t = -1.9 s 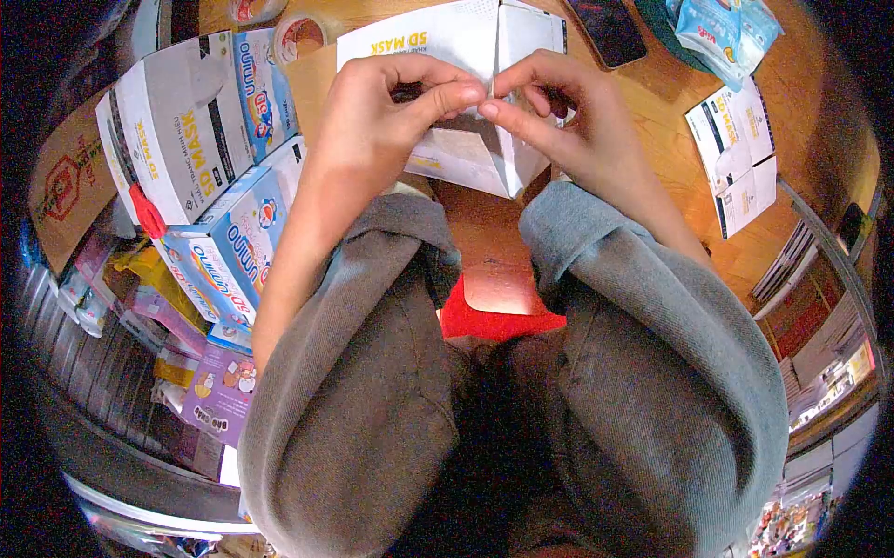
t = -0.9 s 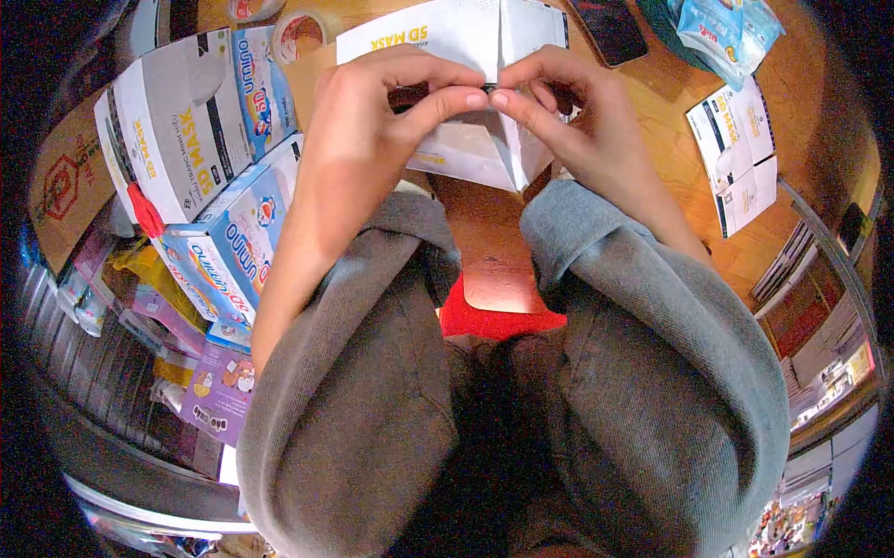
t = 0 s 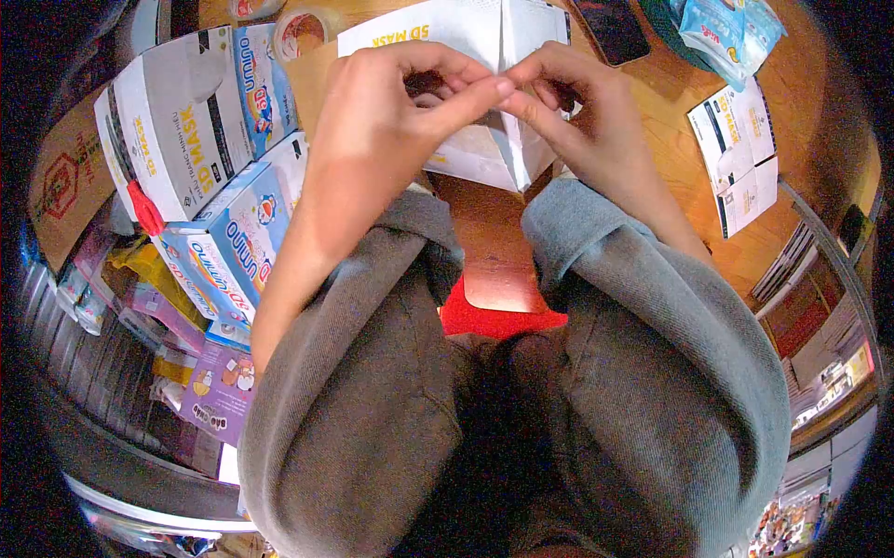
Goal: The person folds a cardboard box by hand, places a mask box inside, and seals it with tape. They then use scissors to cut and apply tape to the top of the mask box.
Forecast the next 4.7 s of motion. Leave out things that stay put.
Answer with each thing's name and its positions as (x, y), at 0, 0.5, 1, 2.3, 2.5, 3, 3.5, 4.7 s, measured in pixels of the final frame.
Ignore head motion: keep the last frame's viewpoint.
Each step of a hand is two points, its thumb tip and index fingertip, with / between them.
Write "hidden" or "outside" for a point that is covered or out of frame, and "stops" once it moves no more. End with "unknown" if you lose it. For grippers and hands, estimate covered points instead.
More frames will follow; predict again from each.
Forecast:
left hand: (490, 85)/(477, 85) (490, 84)/(478, 85) (487, 85)/(474, 84) (483, 80)/(478, 82) (491, 88)/(480, 82) (493, 72)/(481, 67) stops
right hand: (497, 101)/(510, 91) (500, 104)/(510, 99) (497, 108)/(511, 102) (503, 94)/(509, 95) (501, 93)/(510, 93) (505, 85)/(516, 86) (501, 84)/(513, 87) (513, 79)/(518, 92)

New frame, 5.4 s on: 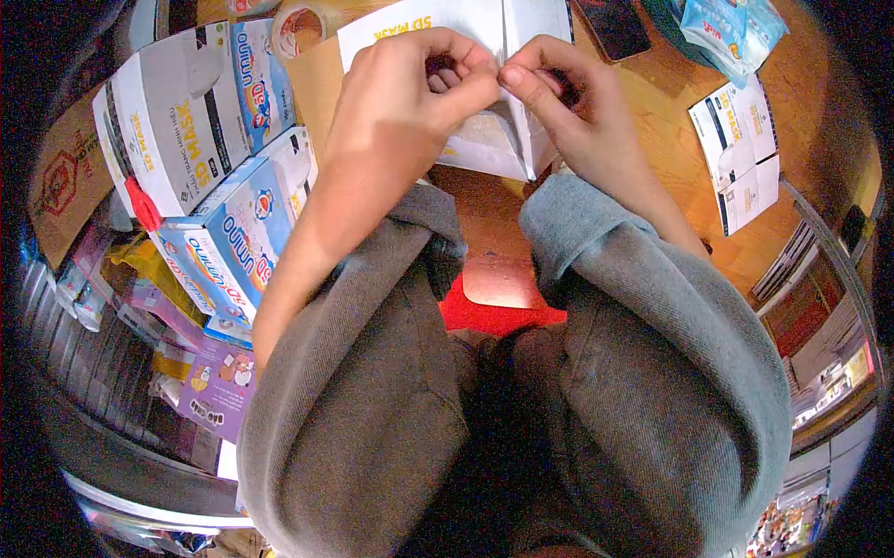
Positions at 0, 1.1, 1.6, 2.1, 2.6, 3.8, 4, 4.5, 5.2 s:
white 5D mask box: (474, 78) (477, 81) (476, 82) (475, 80) (477, 81) (467, 85) (456, 83) (454, 75) (455, 73)
strip of clear tape: hidden hidden hidden hidden hidden (463, 73) (415, 79) (314, 91) (226, 113)
left hand: (494, 70)/(475, 75) (504, 73)/(485, 62) (511, 79)/(491, 62) (511, 74)/(490, 66) (511, 75)/(495, 69) (399, 57)/(394, 65) (349, 58)/(345, 68) (238, 111)/(249, 117) (126, 161)/(139, 154)
right hand: (502, 76)/(513, 85) (511, 67)/(519, 77) (515, 66)/(516, 77) (518, 60)/(515, 72) (517, 59)/(515, 76) (546, 64)/(545, 75) (556, 59)/(556, 67) (566, 65)/(571, 76) (565, 64)/(573, 76)

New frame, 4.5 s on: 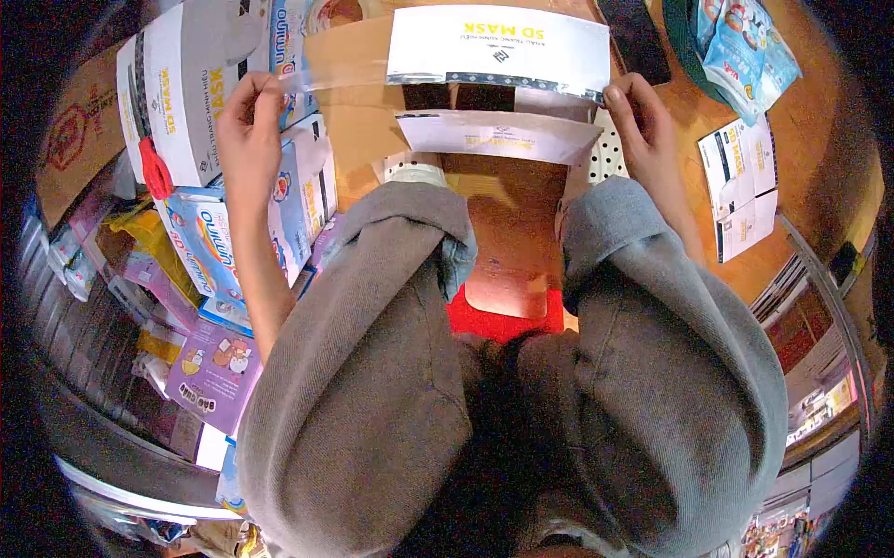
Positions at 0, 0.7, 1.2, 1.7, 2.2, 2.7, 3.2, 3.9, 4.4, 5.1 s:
strip of clear tape: (356, 77) (268, 82) (130, 87) (107, 131) (104, 167) (50, 266) (212, 122) (374, 20) outside outside
left hand: (276, 84)/(285, 92) (152, 114)/(165, 110) (67, 183)/(90, 158) (51, 214)/(68, 187) (68, 249)/(78, 240) (50, 321)/(52, 318) (192, 100)/(174, 117) (353, 11)/outside (380, 17)/outside outside
right hand: (605, 91)/(606, 101) (603, 90)/(607, 101) (611, 93)/(624, 80) outside (231, 21)/(162, 23) (225, 18)/(166, 12) (200, 131)/(190, 83) outside outside unknown

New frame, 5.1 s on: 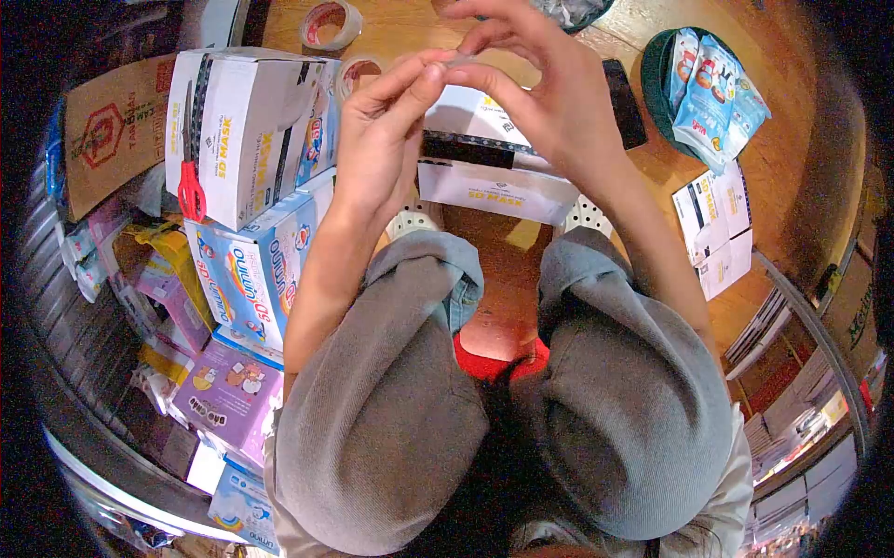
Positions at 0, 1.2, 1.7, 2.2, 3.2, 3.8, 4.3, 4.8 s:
white 5D mask box: (496, 153) (496, 153) (496, 153) (496, 153) (496, 153) (502, 154) (506, 152) (523, 137)
strip of clear tape: (458, 61) (495, 98) (568, 19) hidden hidden hidden hidden hidden
left hand: (432, 71)/(451, 50) (483, 120)/(490, 91) (349, 94)/(366, 86) (332, 103)/(346, 95) (344, 113)/(360, 111) (458, 208)/(443, 204) (446, 216)/(446, 129) (476, 93)/(489, 77)
right hand: (460, 61)/outside (505, 96)/(493, 98) (583, 26)/(589, 15) (547, 25)/(552, 16) (561, 50)/(563, 17) (533, 184)/(520, 180) (543, 205)/(554, 197) (576, 206)/(591, 204)

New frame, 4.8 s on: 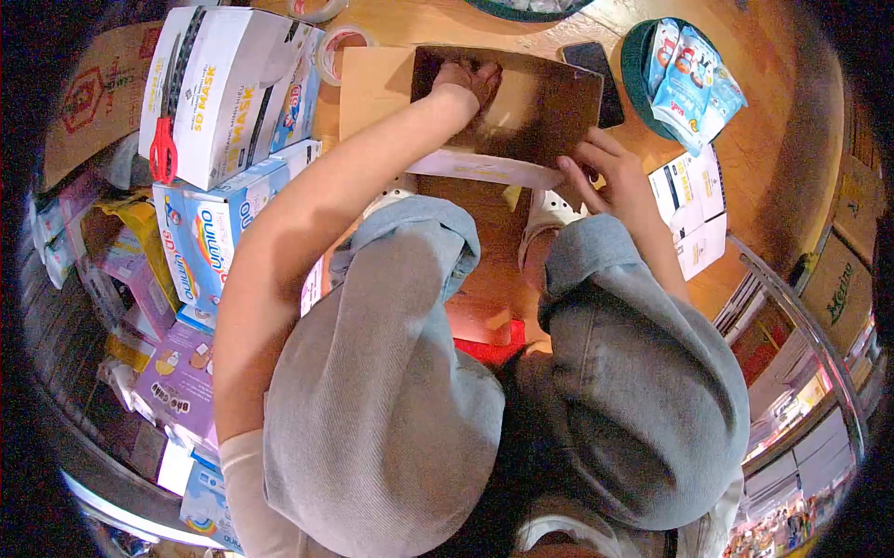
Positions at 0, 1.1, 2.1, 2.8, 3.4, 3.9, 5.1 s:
white 5D mask box: (503, 112) (347, 64) (586, 84) (661, 127) (747, 227) (698, 216) (706, 207)
red-handled scissors: (163, 126) (163, 126) (163, 126) (163, 126) (163, 126) hidden (183, 134)
left hand: (458, 68)/(471, 54) (401, 99)/(394, 75) (253, 137)/(269, 129) (515, 165)/(539, 117) (415, 86)/(438, 70) (209, 107)/(189, 78) (233, 131)/(165, 114)
right hand: (563, 166)/(576, 166) (653, 106)/(644, 68) (568, 153)/(551, 119) (608, 171)/(628, 153) (728, 294)/(745, 271) (664, 238)/(684, 221) (498, 82)/(477, 54)

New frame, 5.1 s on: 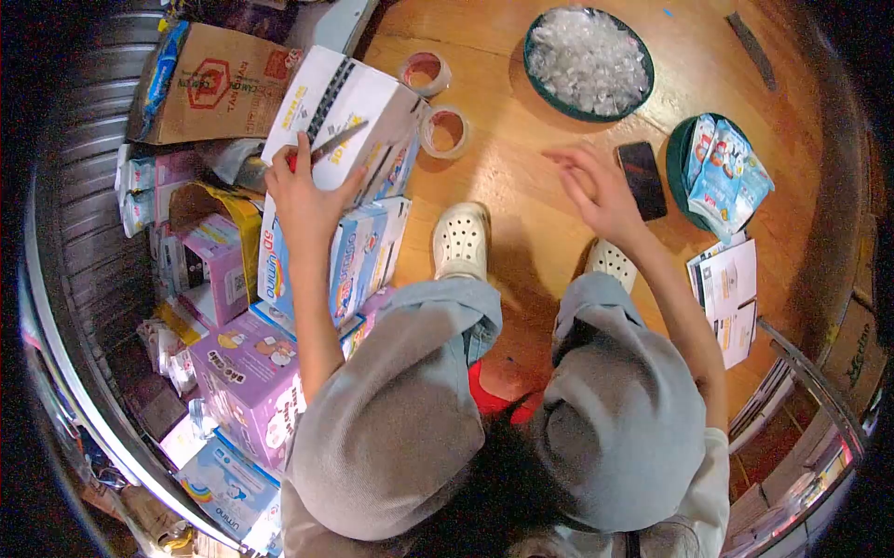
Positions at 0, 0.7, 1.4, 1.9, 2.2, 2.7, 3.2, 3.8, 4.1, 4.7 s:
white 5D mask box: (342, 126) (391, 116) (548, 158) (557, 155) (557, 155) (553, 161) (554, 164) stops
red-handled scissors: (310, 158) (376, 169) (504, 181) (544, 224) (558, 250) (636, 240) (636, 251) (633, 237) (628, 231) (612, 228)
left hand: (358, 170)/(303, 135) (387, 196)/(393, 140) (491, 193)/(528, 178) (547, 228)/(552, 224) (558, 251)/(563, 240) (518, 172)/(493, 123) unknown
right hand: (564, 176)/(552, 154) (452, 125)/(462, 78) (581, 230)/(591, 204) (568, 248)/(551, 227) (562, 273)/(546, 246) (647, 264)/(634, 269) (645, 262)/(633, 266) (640, 248)/(642, 259) (631, 243)/(638, 260) (613, 243)/(612, 244)

